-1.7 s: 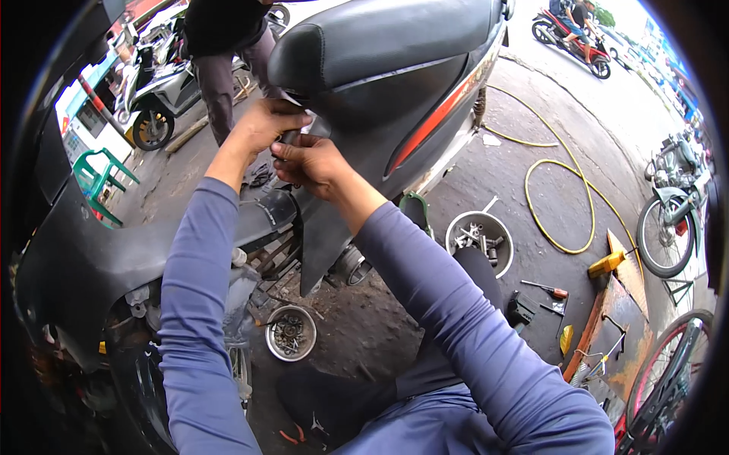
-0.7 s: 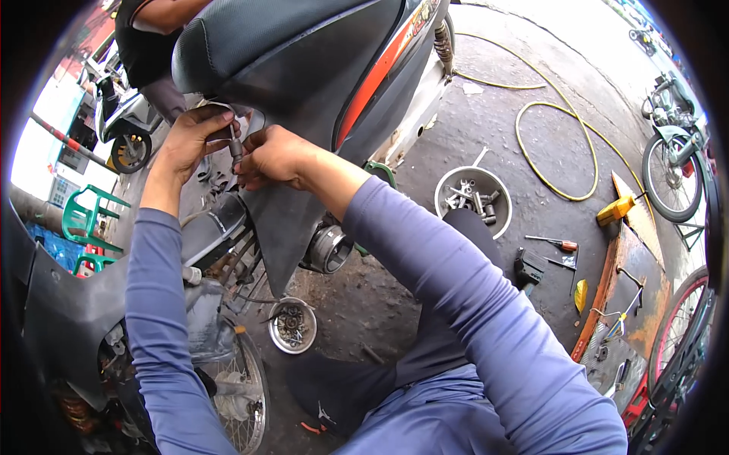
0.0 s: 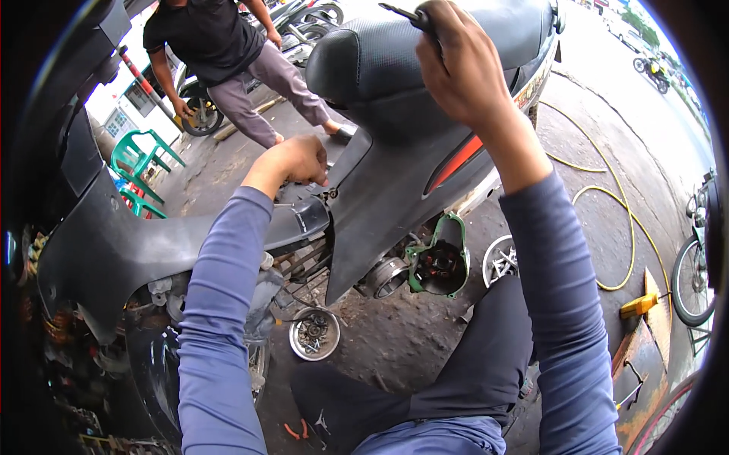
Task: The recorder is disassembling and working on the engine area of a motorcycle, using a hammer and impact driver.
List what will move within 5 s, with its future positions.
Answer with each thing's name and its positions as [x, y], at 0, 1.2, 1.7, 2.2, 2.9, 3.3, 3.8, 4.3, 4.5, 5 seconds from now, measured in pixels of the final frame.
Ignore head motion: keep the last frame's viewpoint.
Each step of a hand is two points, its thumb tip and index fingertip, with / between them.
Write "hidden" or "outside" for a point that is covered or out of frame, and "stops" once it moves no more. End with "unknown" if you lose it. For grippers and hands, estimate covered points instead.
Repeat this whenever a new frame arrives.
black side fairing with red stripe: [401, 176] [401, 176] [401, 176] [404, 177] [406, 176] [405, 176] [404, 181] [407, 165] [403, 167] [393, 155]
screwdriver bit with socket holder: [410, 16] hidden [454, 346] [444, 346] [442, 322] stops
left hand: [322, 183]/[314, 177] [353, 243]/[356, 234] [318, 359]/[312, 352] [345, 302]/[339, 289] [338, 298]/[334, 289] [335, 293]/[331, 284] [335, 296]/[336, 290] [344, 173]/[324, 171] [343, 171]/[323, 168] [324, 171]/[316, 163]
right hand: [429, 42]/[426, 27] [428, 32]/[422, 25] [455, 349]/[456, 345] [453, 348]/[454, 340] [478, 249]/[455, 244] [477, 258]/[464, 246] [369, 289]/[356, 284] [359, 260]/[341, 261] [351, 260]/[335, 267] [336, 270]/[328, 264]

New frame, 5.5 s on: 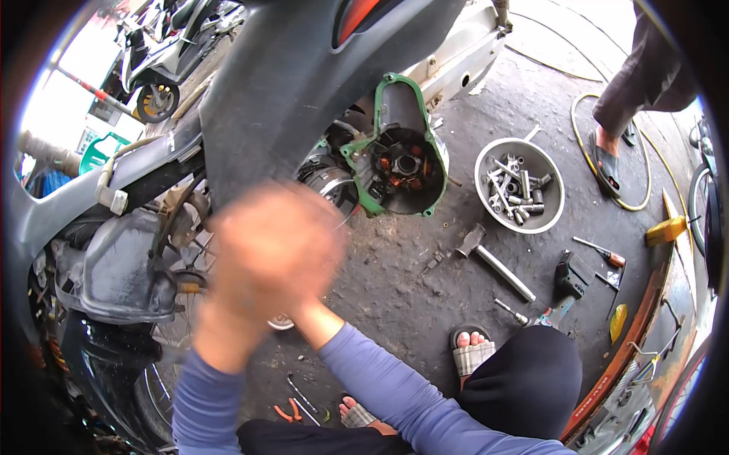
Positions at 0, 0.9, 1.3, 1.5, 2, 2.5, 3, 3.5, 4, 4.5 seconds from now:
black side fairing with red stripe: [302, 57] [335, 49] [379, 19] [381, 17] [372, 16] [370, 10] [366, 4] [363, 13] [336, 39] [293, 32]
left hand: [299, 205]/[293, 194] [209, 225]/[206, 212] [271, 198]/[264, 162] [281, 204]/[255, 160] [239, 208]/[261, 193] [357, 145]/[359, 118] [270, 174]/[289, 129] [271, 187]/[279, 141] [252, 185]/[262, 152] [221, 155]/[196, 124]
right hand: [226, 221]/[244, 206] [251, 222]/[260, 216] [278, 203]/[259, 197] [288, 193]/[267, 195] [310, 196]/[288, 243] [327, 191]/[305, 244] [326, 183]/[300, 232] [333, 182]/[300, 191] [404, 68]/[427, 94] outside

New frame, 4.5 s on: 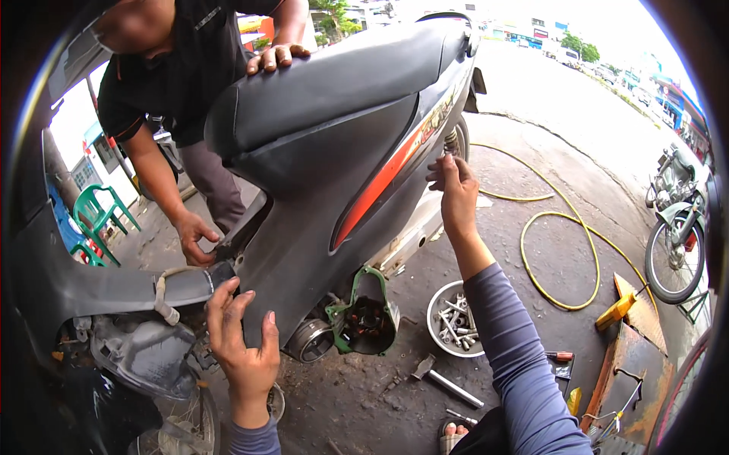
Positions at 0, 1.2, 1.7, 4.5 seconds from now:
right hand: [447, 156]/[436, 161] [344, 218]/[354, 215] [78, 247]/[81, 236] [471, 79]/[473, 91]

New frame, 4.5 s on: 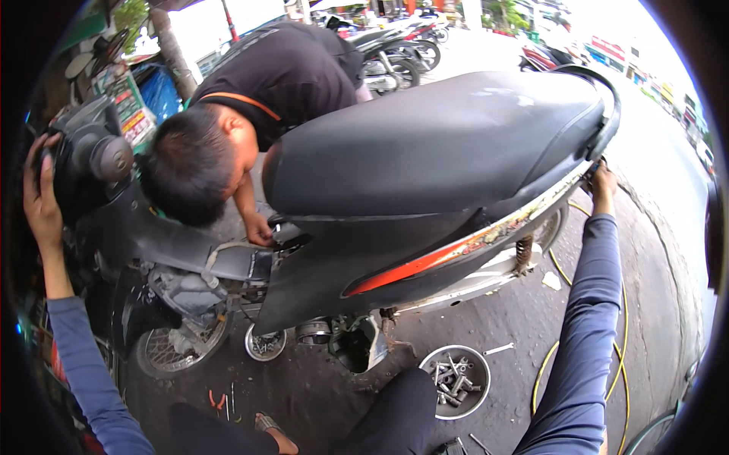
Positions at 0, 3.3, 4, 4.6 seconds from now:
cordless impact driver: hidden outside outside [458, 424]
screwdriver bit with socket holder: hidden [378, 393] [429, 409] hidden
left hand: [44, 162]/[45, 137] [378, 399]/[380, 392] [431, 421]/[431, 408] [449, 373]/[510, 356]
right hand: [598, 159]/[595, 172] outside outside [438, 414]/[453, 395]

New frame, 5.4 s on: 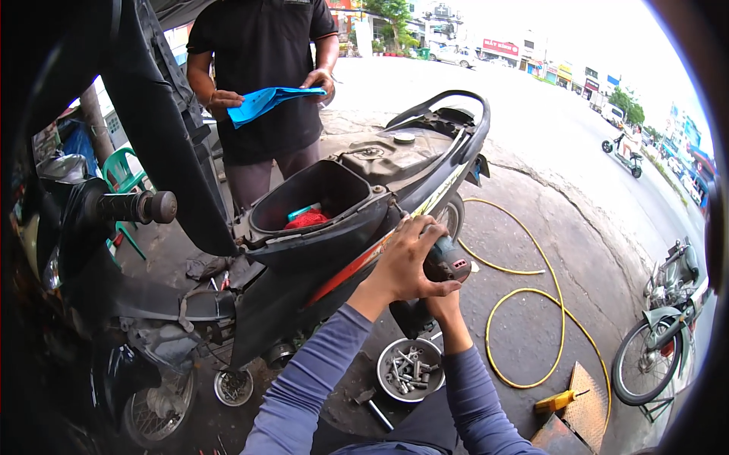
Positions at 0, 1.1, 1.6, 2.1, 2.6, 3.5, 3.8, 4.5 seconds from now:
cordless impact driver: [431, 284] [421, 260] [426, 265] [425, 269] [475, 351] [489, 427] [492, 426] [498, 422]
screwdriver bit with socket holder: hidden [405, 222] [409, 224] [411, 226] [480, 296] hidden hidden hidden
left hand: [457, 287]/[443, 232] [390, 222]/[360, 215] [388, 220]/[364, 205] [396, 212]/[396, 209] [372, 352]/[376, 350] [265, 382]/[265, 379] [248, 335]/[241, 339] [248, 339]/[238, 339]
right hand: [422, 267]/[429, 244] [416, 287]/[417, 274] [420, 290]/[419, 277] [420, 281]/[419, 271] [500, 343]/[482, 337] [495, 414]/[489, 420] [493, 391]/[496, 395] [392, 280]/[376, 288]

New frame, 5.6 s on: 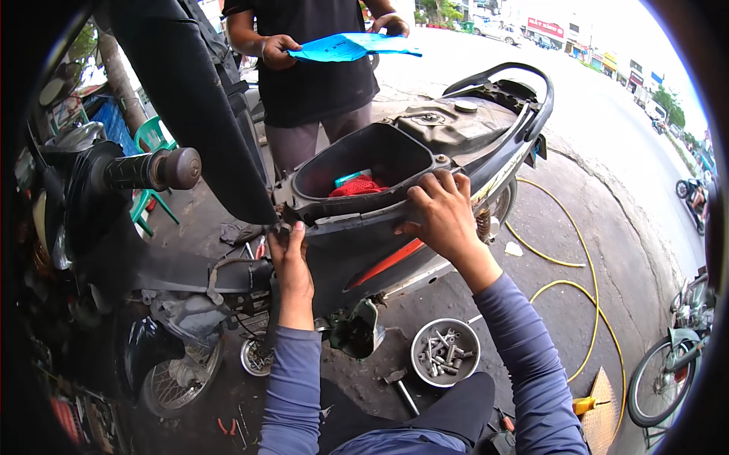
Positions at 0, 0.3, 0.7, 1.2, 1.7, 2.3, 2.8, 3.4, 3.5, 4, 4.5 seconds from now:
black side fairing with red stripe: [339, 259] [344, 258] [338, 263] [336, 257] [346, 267] [341, 265] [355, 250] [346, 267] [350, 267] [350, 265] [359, 266]
left hand: [297, 226]/[283, 218] [292, 225]/[296, 222] [291, 229]/[290, 224] [297, 275]/[272, 268] [307, 288]/[284, 274] [289, 291]/[287, 277] [282, 301]/[291, 286] [280, 326]/[288, 298] [286, 335]/[293, 307] [290, 341]/[298, 318] [289, 341]/[301, 318]
right hand: [406, 229]/[415, 196] [465, 222]/[455, 229] [449, 240]/[426, 247] [447, 243]/[423, 245] [440, 269]/[438, 272] [268, 262]/[256, 254] [288, 297]/[278, 277] [289, 307]/[279, 289] [291, 307]/[277, 288] [287, 316]/[258, 291] [301, 321]/[278, 293]

